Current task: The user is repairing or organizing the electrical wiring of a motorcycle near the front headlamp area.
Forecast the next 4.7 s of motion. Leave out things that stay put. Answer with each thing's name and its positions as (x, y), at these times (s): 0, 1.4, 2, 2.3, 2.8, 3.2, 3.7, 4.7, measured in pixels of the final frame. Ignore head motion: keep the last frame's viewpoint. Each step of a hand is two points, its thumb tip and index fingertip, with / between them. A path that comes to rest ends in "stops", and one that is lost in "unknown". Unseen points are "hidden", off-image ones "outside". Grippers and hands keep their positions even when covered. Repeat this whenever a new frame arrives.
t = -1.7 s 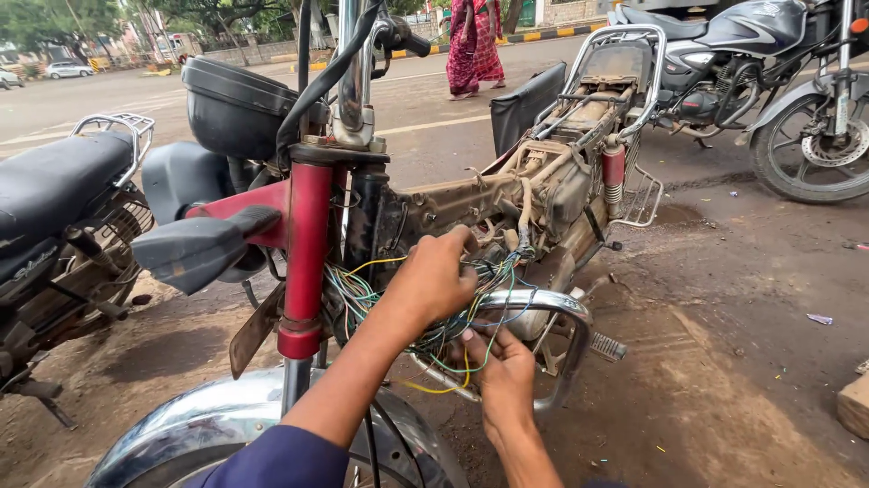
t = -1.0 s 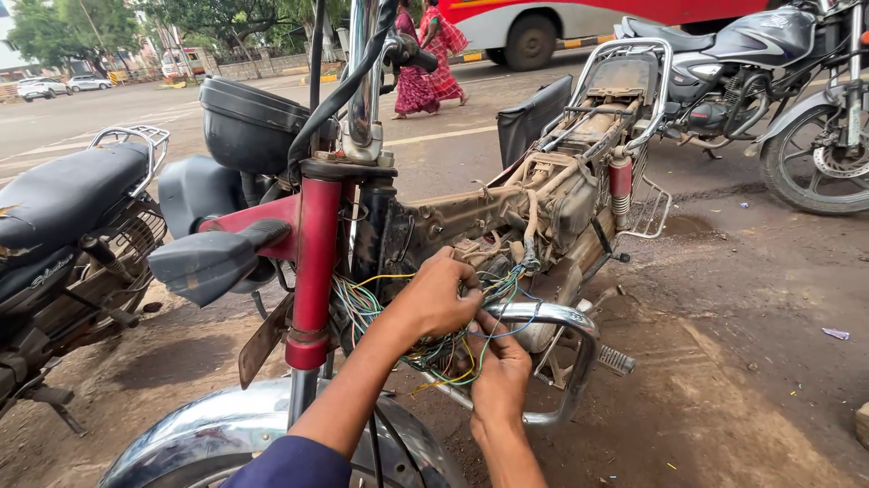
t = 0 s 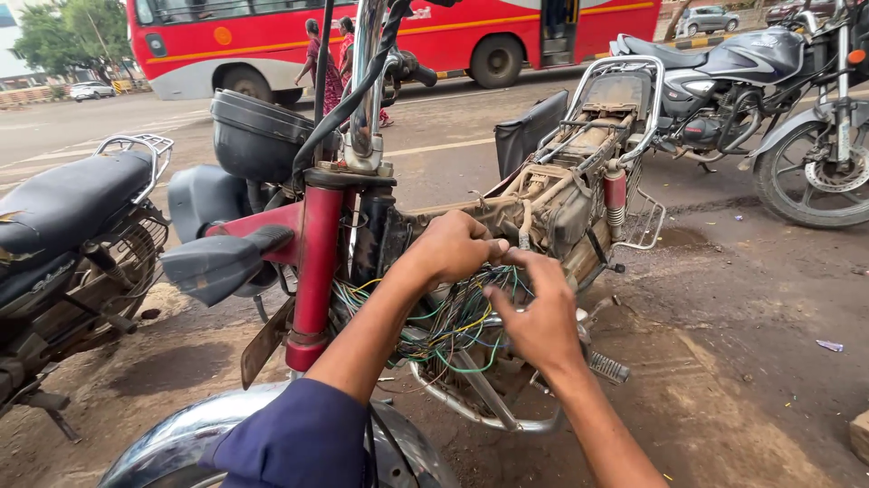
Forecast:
yellow wire: (478, 319) (623, 248) (423, 237) (435, 339) (390, 327) (369, 316) (376, 338) (362, 307)
bundle of multicolored wires: (455, 320) (371, 351) stops
left hand: (503, 246)/(479, 258) (509, 312)/(493, 279) (470, 370)/(455, 338) (408, 327)/(418, 319) (332, 338)/(352, 332) (298, 325)/(315, 317) (304, 351)/(323, 342) (284, 317)/(300, 309)
right hand: (493, 287)/(510, 259) (650, 226)/(646, 230) (439, 242)/(435, 233) (460, 366)/(458, 348) (479, 301)/(475, 273) (430, 310)/(427, 294) (424, 321)/(420, 294) (425, 292)/(422, 285)

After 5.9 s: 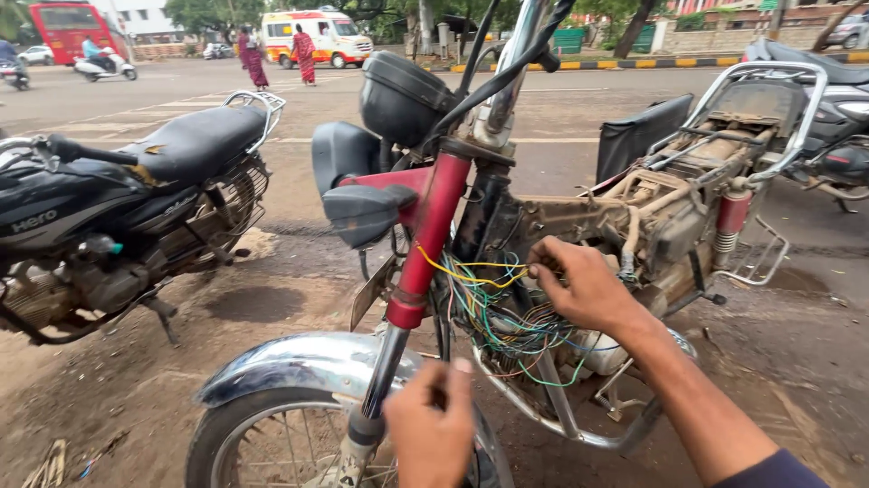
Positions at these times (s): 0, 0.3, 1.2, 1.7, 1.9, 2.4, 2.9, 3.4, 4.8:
yellow wire: (478, 281) (486, 294) (554, 321) (615, 332) (649, 353) (665, 369) (667, 368) (664, 375) (632, 393)
left hand: (458, 369)/(455, 385) (519, 336)/(527, 337) (489, 339)/(494, 355) (581, 324)/(592, 324) (606, 379)/(621, 363) (657, 375)/(656, 364) (659, 370)/(664, 358) (655, 378)/(664, 367) (628, 439)/(635, 412)
right hand: (536, 272)/(536, 265) (545, 277)/(544, 268) (599, 294)/(591, 282) (645, 330)/(645, 320) (681, 344)/(690, 335) (679, 369)/(675, 369) (692, 383)/(702, 366) (672, 374)/(679, 369) (647, 411)/(632, 346)

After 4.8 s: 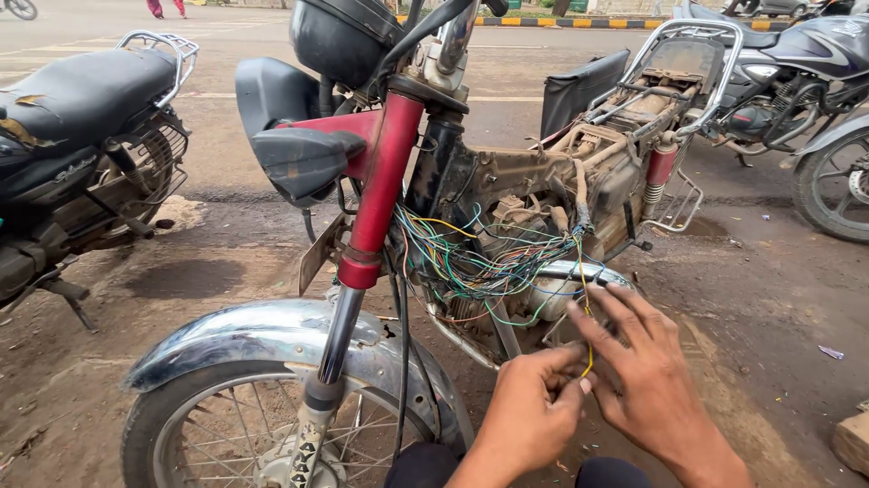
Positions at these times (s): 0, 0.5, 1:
yellow wire: (588, 339) (556, 333) (570, 317)
left hand: (585, 382)/(590, 356) (526, 310)/(539, 313) (567, 327)/(569, 322)
right hand: (601, 355)/(589, 294) (567, 344)/(561, 320) (585, 312)/(578, 307)

